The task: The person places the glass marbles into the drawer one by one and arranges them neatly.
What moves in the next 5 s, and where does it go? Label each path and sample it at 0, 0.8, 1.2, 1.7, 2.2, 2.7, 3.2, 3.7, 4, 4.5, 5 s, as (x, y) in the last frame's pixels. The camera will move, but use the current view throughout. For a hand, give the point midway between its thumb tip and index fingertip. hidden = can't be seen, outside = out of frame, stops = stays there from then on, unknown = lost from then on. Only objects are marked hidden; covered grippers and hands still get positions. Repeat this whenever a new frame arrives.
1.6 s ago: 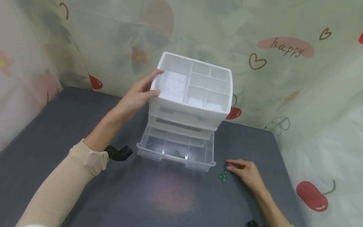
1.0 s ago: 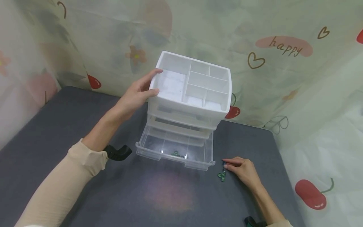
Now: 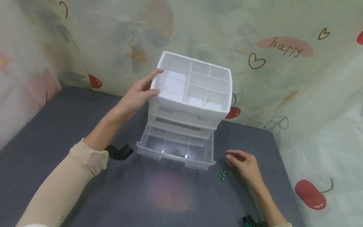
blue glass marble: (226, 154) (221, 148) (216, 144) (208, 141) (197, 138) (185, 135) (178, 133) (172, 133) (172, 135) (171, 140) (170, 153)
right hand: (225, 154) (221, 147) (217, 144) (209, 141) (198, 139) (187, 136) (178, 134) (171, 133) (172, 135) stops

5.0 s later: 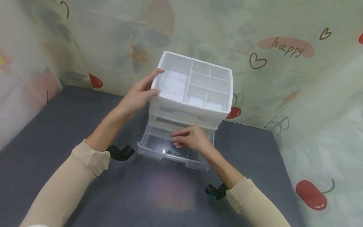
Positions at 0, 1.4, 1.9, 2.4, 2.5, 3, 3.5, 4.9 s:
right hand: (173, 137) (198, 137) (211, 143) (219, 149) (221, 150) (225, 157) (226, 162) (223, 167)

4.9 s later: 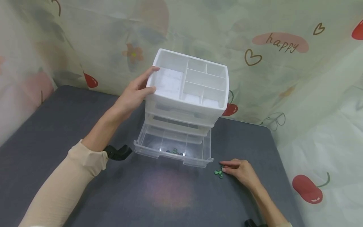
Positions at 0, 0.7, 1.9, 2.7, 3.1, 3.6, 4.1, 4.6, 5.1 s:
green glass marble: (223, 167) (223, 162) (218, 146) (208, 136) (198, 132) (182, 129) (172, 130) (171, 133) (170, 137)
right hand: (220, 164) (222, 160) (218, 146) (208, 137) (197, 133) (182, 130) (172, 131) (171, 134) (171, 136)

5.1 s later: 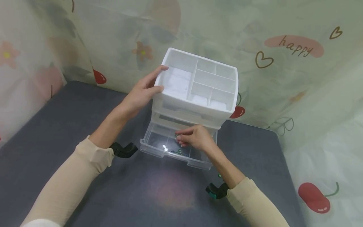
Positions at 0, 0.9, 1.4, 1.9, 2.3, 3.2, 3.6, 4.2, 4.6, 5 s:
green glass marble: (176, 137) (176, 149) stops
right hand: (177, 136) (180, 131) (191, 130) (202, 135) (213, 141) (223, 155) (224, 164) (225, 171) (226, 174) (224, 175)

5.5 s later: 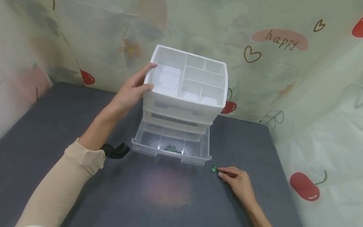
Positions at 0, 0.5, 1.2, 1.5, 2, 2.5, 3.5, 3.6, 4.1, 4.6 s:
green glass marble: (218, 171) (218, 168) (217, 157) (217, 152) (214, 144) (208, 137) (182, 129) (180, 127) (171, 125) (170, 128)
right hand: (217, 169) (218, 166) (217, 156) (216, 151) (214, 144) (208, 138) (183, 129) (181, 128) (172, 126) (171, 128)

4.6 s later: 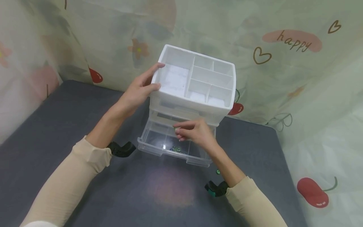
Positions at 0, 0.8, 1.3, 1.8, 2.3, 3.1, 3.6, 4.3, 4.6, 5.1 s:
green glass marble: (175, 129) (172, 136) (170, 141) (168, 148) stops
right hand: (176, 129) (174, 135) (175, 133) (178, 128) (190, 129) (213, 137) (220, 146) (221, 159) (220, 161) (218, 166)

